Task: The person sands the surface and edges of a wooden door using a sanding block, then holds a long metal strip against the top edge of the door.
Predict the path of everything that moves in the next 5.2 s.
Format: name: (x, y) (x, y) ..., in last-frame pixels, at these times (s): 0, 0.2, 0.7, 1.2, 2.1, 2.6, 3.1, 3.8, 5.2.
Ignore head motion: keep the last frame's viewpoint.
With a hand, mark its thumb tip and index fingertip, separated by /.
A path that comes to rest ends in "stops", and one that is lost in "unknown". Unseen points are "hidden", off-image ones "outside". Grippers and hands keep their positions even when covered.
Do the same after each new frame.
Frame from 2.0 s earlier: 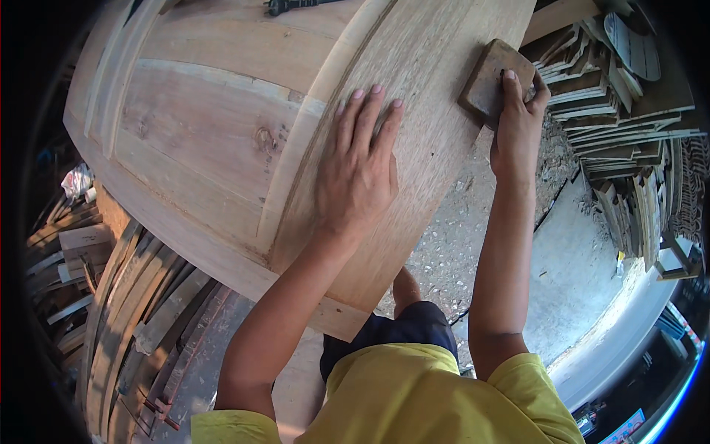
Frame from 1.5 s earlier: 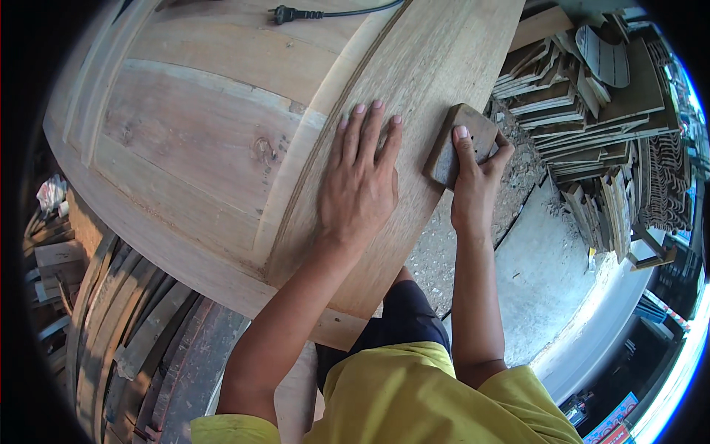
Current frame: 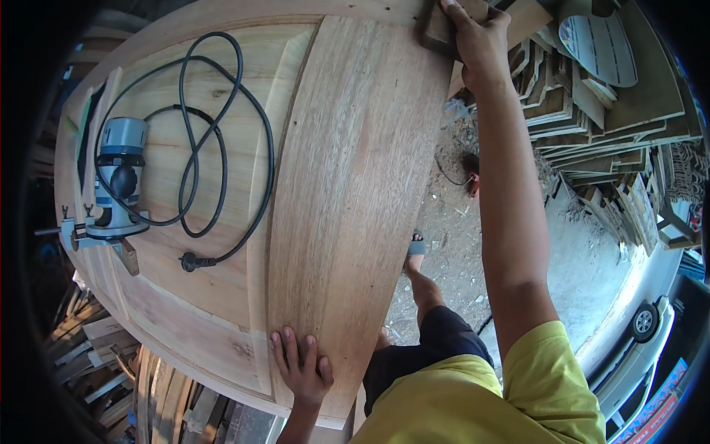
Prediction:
brown wooden sanding block: (449, 24) (440, 18) (532, 70) (438, 267) (408, 303) (383, 352) (348, 433) (335, 423) (448, 319)
left hand: (321, 359)/(308, 336) (322, 360)/(309, 337) (308, 363)/(293, 340) (303, 370)/(285, 345) (308, 351)/(290, 323) (311, 349)/(293, 321) (316, 345)/(299, 315) (313, 334)/(294, 303) (308, 342)/(300, 324)
right hand: outside outside (554, 70)/(546, 67) (448, 258)/(436, 256) (417, 304)/(411, 290) (389, 354)/(386, 337) (345, 442)/(363, 418) (330, 428)/(351, 412) (462, 316)/(435, 310)

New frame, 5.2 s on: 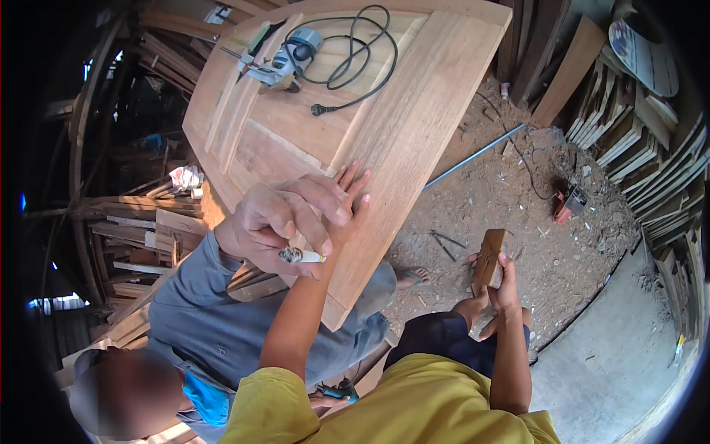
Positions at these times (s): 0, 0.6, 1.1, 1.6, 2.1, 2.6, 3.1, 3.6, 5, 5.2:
brown wooden sanding block: (489, 259) (585, 276) (625, 272) (529, 260) (409, 202) (414, 193) (438, 153) (468, 210) hidden hidden
long bluish metal strip: (475, 154) (475, 154) (475, 154) (475, 154) (475, 154) (475, 154) (475, 154) (475, 154) (425, 211) (418, 245)
left hand: (364, 198)/(367, 175) (403, 219)/(382, 202) (388, 230)/(375, 217) (397, 174)/(401, 141) (404, 161)/(408, 123) (405, 163)/(405, 120) (409, 163)/(410, 124) (397, 161)/(388, 126) (369, 304)/(348, 304) (382, 309)/(370, 315)
right hand: (503, 255)/(481, 250) (617, 272)/(588, 257) (651, 278)/(626, 255) (550, 263)/(524, 239) (421, 208)/(413, 191) (425, 194)/(418, 178) (455, 153)/(445, 143) (466, 205)/(475, 199) (481, 146)/(473, 143) (491, 120)/(482, 116)

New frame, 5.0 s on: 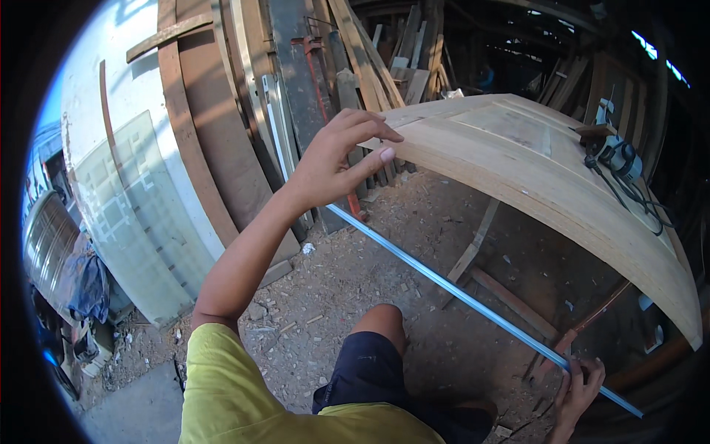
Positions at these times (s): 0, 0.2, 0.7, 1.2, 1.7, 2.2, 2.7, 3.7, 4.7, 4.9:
long bluish metal strip: (479, 307) (478, 267) (498, 211) (491, 193) (507, 199) (545, 227) (559, 233) (495, 184) (472, 154) (477, 141)
left hand: (396, 159)/(398, 133) (358, 211)/(359, 181) (345, 159)/(341, 141) (339, 145)/(335, 130) (340, 145)/(337, 129) (319, 140)/(319, 126) (319, 138)/(319, 125) (339, 141)/(339, 127) (344, 136)/(346, 124) (341, 129)/(344, 116)
right hand: (568, 372)/(575, 358) (610, 369)/(619, 352) unknown

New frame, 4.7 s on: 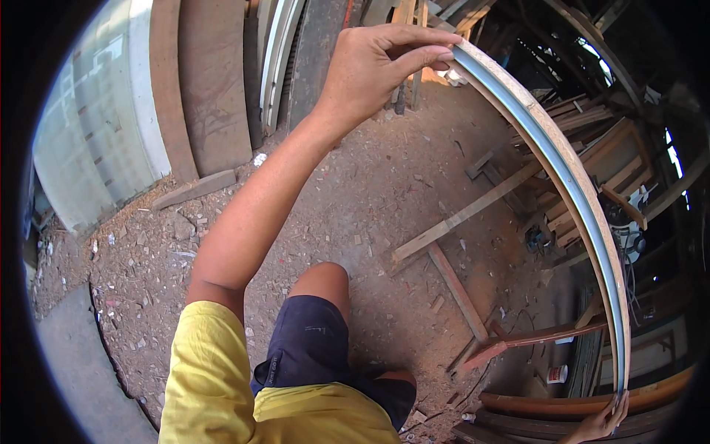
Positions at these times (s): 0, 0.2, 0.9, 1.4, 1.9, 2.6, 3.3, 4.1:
long bluish metal strip: (575, 191) (585, 179) (594, 162) (574, 204) (562, 214) (573, 252) (589, 314) (586, 315)
left hand: (441, 57)/(448, 43) (450, 47)/(460, 33) (452, 46)/(464, 35) (445, 60)/(453, 48) (429, 60)/(438, 47) (396, 49)/(402, 37) (347, 16)/(355, 10) (341, 13)/(349, 7)
right hand: (619, 393)/(626, 393) (620, 400)/(629, 394) (623, 396)/(627, 394) (619, 399)/(626, 396) (617, 396)/(626, 393) (608, 410)/(619, 401) (608, 394)/(621, 390) (608, 394)/(621, 389)

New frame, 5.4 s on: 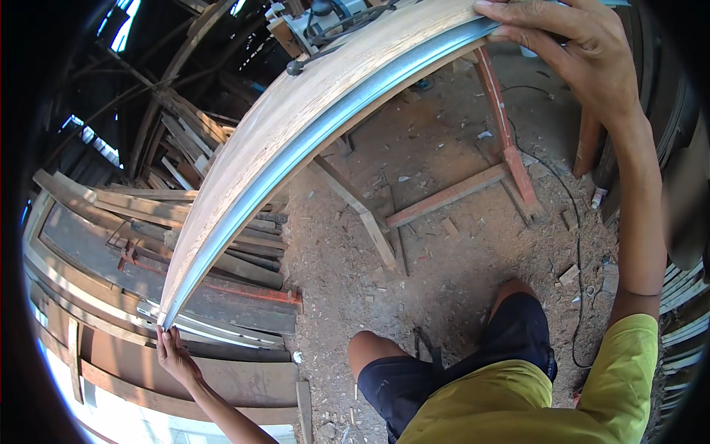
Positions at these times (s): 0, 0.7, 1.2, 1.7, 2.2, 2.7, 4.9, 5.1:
long bluish metal strip: (305, 142) (343, 164) (333, 155) (442, 269) (440, 275) (445, 256) (491, 237) (492, 246)
left hand: (163, 334)/(158, 323) (173, 332)/(168, 322) (173, 327)/(167, 316) (258, 377)/(259, 366) (284, 391)/(289, 382) (281, 373)/(286, 366) (349, 407)/(352, 401) (344, 404)/(346, 400)
right hand: (495, 24)/outside (511, 37)/(490, 9) (517, 33)/(496, 7) (513, 241)/(515, 230) (477, 261)/(475, 252) (487, 237)/(483, 229) (541, 209)/(532, 194) (532, 236)/(524, 220)

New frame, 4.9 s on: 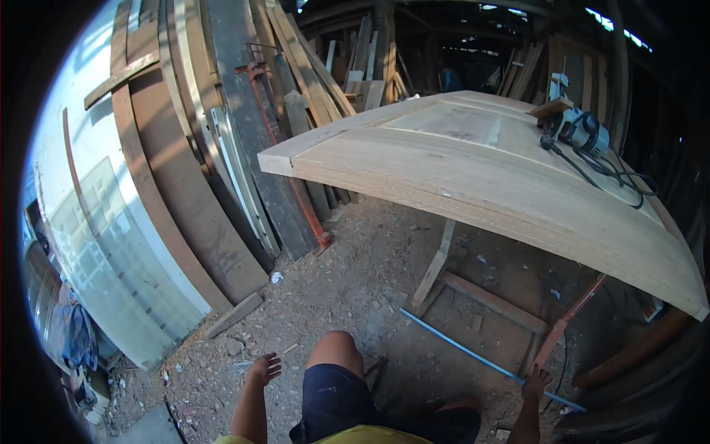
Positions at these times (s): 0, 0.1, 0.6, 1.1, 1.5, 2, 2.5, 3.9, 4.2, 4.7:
left hand: (270, 354)/(275, 352) (271, 349)/(274, 348) (322, 242)/(315, 215) (404, 197)/(385, 160) (393, 187)/(386, 154) (399, 203)/(391, 165) (410, 214)/(383, 168) (382, 190)/(364, 151) (392, 236)/(374, 194) (315, 253)/(328, 232)
right hand: (531, 378)/(537, 364) (508, 387)/(515, 373) (486, 420)/(476, 421) (499, 428)/(479, 425) outside (500, 438)/(491, 436) (481, 438)/(483, 437) (477, 430)/(481, 433) (478, 441)/outside outside

